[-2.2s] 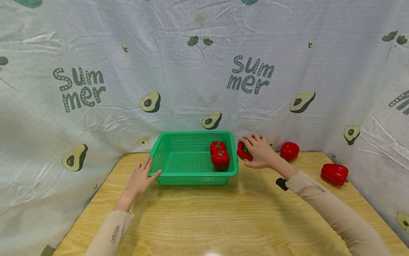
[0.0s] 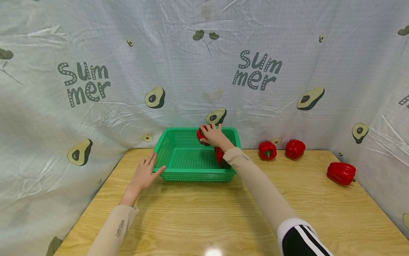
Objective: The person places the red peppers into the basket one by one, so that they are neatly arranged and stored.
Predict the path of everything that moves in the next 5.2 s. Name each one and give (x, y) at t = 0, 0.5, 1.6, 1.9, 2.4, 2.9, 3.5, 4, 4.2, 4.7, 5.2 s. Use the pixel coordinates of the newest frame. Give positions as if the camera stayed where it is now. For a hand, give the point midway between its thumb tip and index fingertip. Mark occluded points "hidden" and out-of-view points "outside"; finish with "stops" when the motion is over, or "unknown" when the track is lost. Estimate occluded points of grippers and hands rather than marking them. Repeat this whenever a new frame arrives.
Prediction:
red bell pepper: (205, 136) (205, 142) (206, 146) stops
right hand: (197, 133) (197, 140) (199, 147) (199, 146) (199, 145) (199, 138) (202, 138) (214, 145) (221, 149) (240, 153) (257, 152)

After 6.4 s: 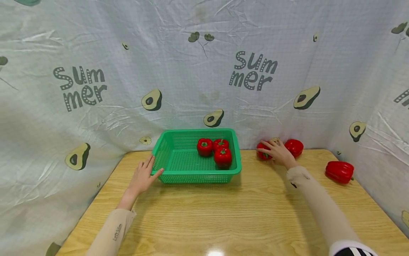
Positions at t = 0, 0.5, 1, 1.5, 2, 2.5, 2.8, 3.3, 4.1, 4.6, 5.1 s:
red bell pepper: (265, 151) (265, 151) (266, 151) (267, 154) (266, 156) (263, 158) (260, 159) (253, 159) (246, 158) (240, 157) (224, 154)
right hand: (261, 155) (261, 152) (261, 151) (261, 156) (260, 158) (257, 159) (255, 160) (247, 162) (238, 160) (232, 160) (219, 156)

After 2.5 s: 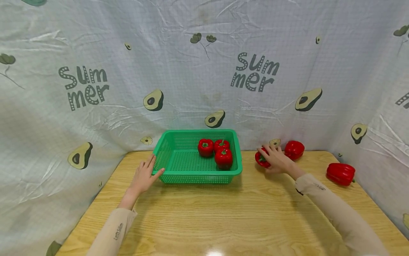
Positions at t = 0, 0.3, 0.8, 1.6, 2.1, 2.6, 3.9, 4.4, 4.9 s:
red bell pepper: (264, 159) (261, 160) (254, 160) (247, 159) (241, 158) (225, 155) (207, 146) (205, 147) (204, 150)
right hand: (258, 160) (256, 161) (248, 162) (239, 161) (233, 161) (220, 157) (199, 144) (198, 148) (197, 152)

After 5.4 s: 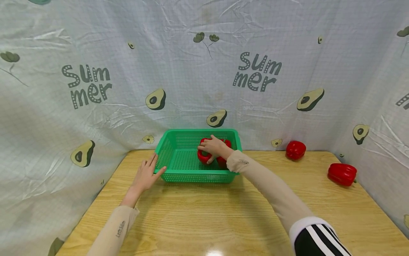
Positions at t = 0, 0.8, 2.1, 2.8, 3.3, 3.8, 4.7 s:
right hand: (199, 156) (200, 160) (210, 154) (222, 156) (242, 158) (270, 166) (325, 175)

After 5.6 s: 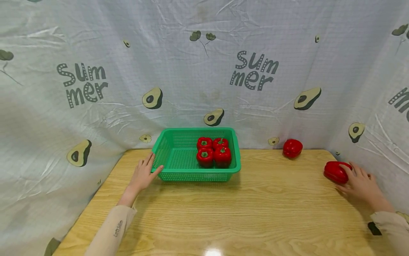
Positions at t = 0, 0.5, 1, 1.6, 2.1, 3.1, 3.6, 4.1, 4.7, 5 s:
red bell pepper: (338, 172) (338, 172) (338, 172) (337, 174) (332, 173) (309, 168) (292, 167) (272, 165) (250, 154) (238, 147)
right hand: (335, 176) (337, 175) (336, 175) (335, 176) (328, 175) (301, 172) (283, 169) (264, 167) (242, 158) (228, 150)

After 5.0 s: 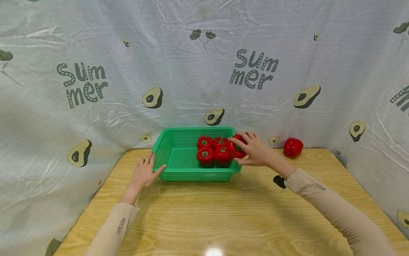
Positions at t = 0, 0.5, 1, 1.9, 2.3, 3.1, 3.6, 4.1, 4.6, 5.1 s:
red bell pepper: (238, 146) (214, 136) (201, 134) (191, 138) (188, 142) (189, 146) stops
right hand: (228, 149) (205, 138) (193, 135) (184, 138) (182, 144) (182, 147) (183, 143) unknown

